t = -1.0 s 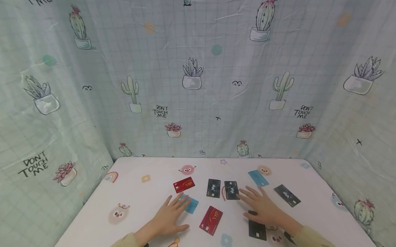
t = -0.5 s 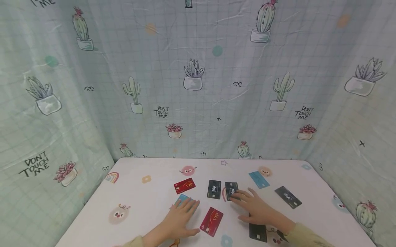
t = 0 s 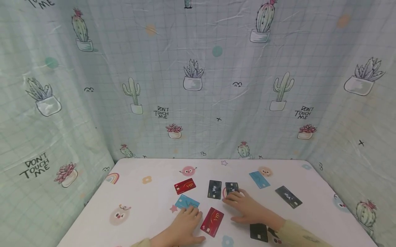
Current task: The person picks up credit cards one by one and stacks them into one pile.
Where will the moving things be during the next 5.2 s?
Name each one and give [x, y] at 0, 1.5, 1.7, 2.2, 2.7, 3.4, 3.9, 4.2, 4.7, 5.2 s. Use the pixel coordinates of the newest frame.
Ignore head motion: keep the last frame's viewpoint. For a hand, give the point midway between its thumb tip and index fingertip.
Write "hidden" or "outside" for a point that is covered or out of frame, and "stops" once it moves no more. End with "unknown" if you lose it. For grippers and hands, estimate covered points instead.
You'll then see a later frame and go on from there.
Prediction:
right hand: [225, 211] [214, 220] [213, 220] [212, 221] [211, 221] [213, 222] [214, 221] [215, 220] [216, 223] [216, 225]

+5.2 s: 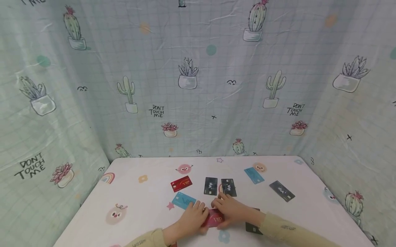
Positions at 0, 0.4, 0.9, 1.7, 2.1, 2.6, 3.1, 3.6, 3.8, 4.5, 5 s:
red VIP card: [213, 218] [213, 218] [215, 215] [218, 211] [218, 208] stops
left hand: [207, 221] [208, 220] [208, 217] [211, 213] [211, 210] stops
right hand: [212, 220] [213, 219] [214, 216] [219, 213] [220, 211] stops

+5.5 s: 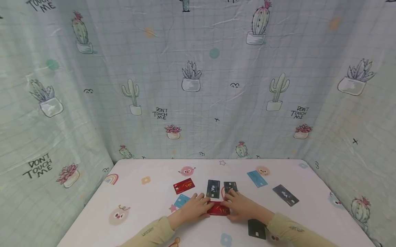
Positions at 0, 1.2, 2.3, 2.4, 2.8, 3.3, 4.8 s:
left hand: [212, 212] [212, 211] [207, 199] [207, 197] [208, 195] [209, 196] [208, 192]
right hand: [222, 213] [223, 209] [222, 195] [221, 193] [218, 188] [216, 187] [214, 189]

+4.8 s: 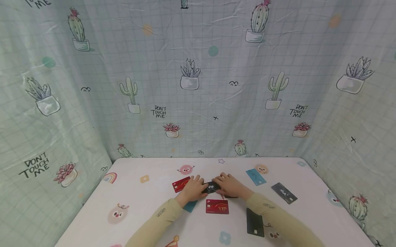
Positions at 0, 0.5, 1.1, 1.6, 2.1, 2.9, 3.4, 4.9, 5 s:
right hand: [213, 188] [214, 187] [215, 188] [214, 188] [213, 189] [214, 189] [216, 189] [219, 195] [219, 195]

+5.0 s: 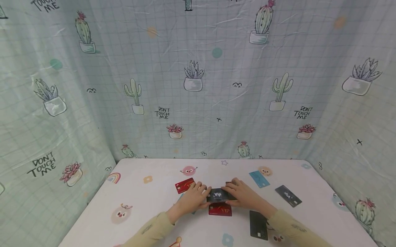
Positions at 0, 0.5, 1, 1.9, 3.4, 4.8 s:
black VIP card: [218, 196] [219, 198] [220, 200] [221, 206] stops
left hand: [210, 197] [210, 200] [211, 202] [213, 208] stops
right hand: [222, 197] [225, 200] [227, 203] [227, 208] stops

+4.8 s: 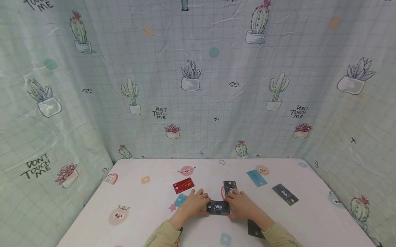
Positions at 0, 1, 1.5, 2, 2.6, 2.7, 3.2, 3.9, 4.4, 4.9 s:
left hand: [209, 209] [205, 208] [195, 211] [184, 215] [175, 214] [174, 214] [172, 210] [177, 205] [180, 205] [181, 204]
right hand: [224, 210] [221, 206] [214, 208] [207, 209] [199, 209] [198, 209] [193, 210] [190, 208] stops

